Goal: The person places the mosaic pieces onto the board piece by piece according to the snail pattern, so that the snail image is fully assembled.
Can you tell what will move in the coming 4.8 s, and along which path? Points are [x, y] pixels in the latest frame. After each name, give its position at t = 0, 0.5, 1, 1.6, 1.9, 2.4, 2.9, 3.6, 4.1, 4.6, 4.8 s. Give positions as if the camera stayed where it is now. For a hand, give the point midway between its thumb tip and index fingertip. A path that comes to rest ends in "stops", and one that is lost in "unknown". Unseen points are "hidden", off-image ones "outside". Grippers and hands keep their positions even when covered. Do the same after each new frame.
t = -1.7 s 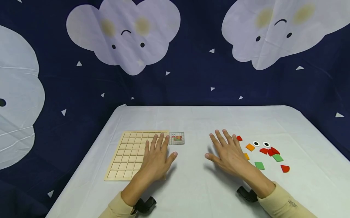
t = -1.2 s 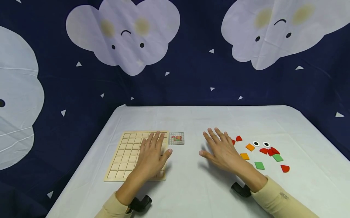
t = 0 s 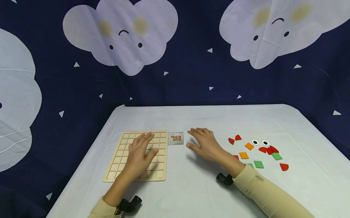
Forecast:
wooden grid board: [139, 155] [139, 155] [139, 155] [139, 155] [139, 155] [139, 155] [139, 156] [141, 155] [152, 155] [168, 156] [175, 156]
snail pattern card: [176, 139] [176, 139] [176, 139] [176, 139] [176, 138] [176, 139] [176, 138] [177, 139] [189, 139] [205, 140] [212, 140]
left hand: [156, 142] [146, 144] [135, 146] [123, 148] [119, 150] [116, 153] [116, 155] [116, 155] [127, 156] [142, 156] [150, 157]
right hand: [188, 138] [183, 138] [180, 137] [177, 136] [178, 137] [178, 137] [179, 139] [181, 140] [192, 141] [209, 141] [215, 141]

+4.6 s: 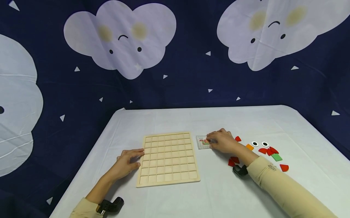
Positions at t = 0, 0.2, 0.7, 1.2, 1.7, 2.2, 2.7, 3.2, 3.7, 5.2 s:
wooden grid board: [168, 158] [175, 158] [189, 158] [196, 158] stops
snail pattern card: [205, 142] [212, 142] [224, 142] [229, 141] stops
red quarter-circle tile: [263, 151] [263, 151] [263, 151] [263, 151] [263, 151] [263, 151] [263, 151] [263, 151] [261, 149] [218, 141]
left hand: [143, 159] [150, 159] [164, 158] [171, 158] stops
right hand: [209, 143] [215, 143] [228, 142] [233, 142] [233, 142] [241, 137] [260, 142] [266, 149] [261, 149] [218, 144]

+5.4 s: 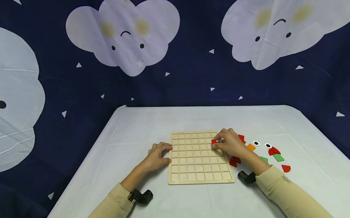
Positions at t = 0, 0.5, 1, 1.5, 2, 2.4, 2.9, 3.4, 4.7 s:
red quarter-circle tile: [237, 159] [237, 159] [237, 159] [237, 159] [237, 159] [237, 159] [235, 158] [231, 156] [212, 150]
right hand: [214, 144] [210, 147] [209, 147] [213, 143] [238, 153] [242, 163] [238, 160] [232, 156] [210, 152]

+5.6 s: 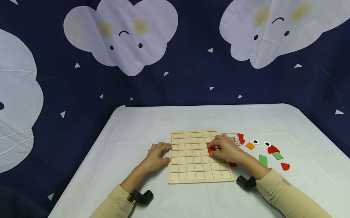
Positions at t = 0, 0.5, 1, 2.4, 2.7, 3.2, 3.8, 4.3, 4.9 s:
orange square tile: [250, 145] [250, 145] [250, 145] [223, 142] [208, 142] [202, 143] stops
right hand: [209, 152] [230, 143] [251, 146] [224, 143] [209, 143] [202, 144] [202, 147] [224, 139] [243, 153]

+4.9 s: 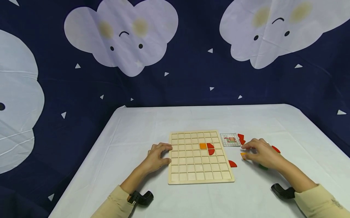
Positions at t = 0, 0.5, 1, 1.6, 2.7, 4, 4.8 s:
orange square tile: [244, 155] [245, 156] [245, 156] [236, 149] [204, 149] [204, 152] [204, 152]
right hand: [243, 153] [245, 156] [246, 157] [237, 151] [205, 151] [205, 153] [240, 135]

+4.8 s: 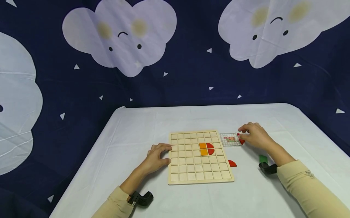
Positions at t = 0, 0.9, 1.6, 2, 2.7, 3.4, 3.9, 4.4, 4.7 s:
red quarter-circle tile: [240, 136] [238, 135] [240, 136] [238, 133] [201, 137] [195, 145] stops
right hand: [240, 134] [240, 134] [242, 136] [241, 133] [204, 138] [197, 146] stops

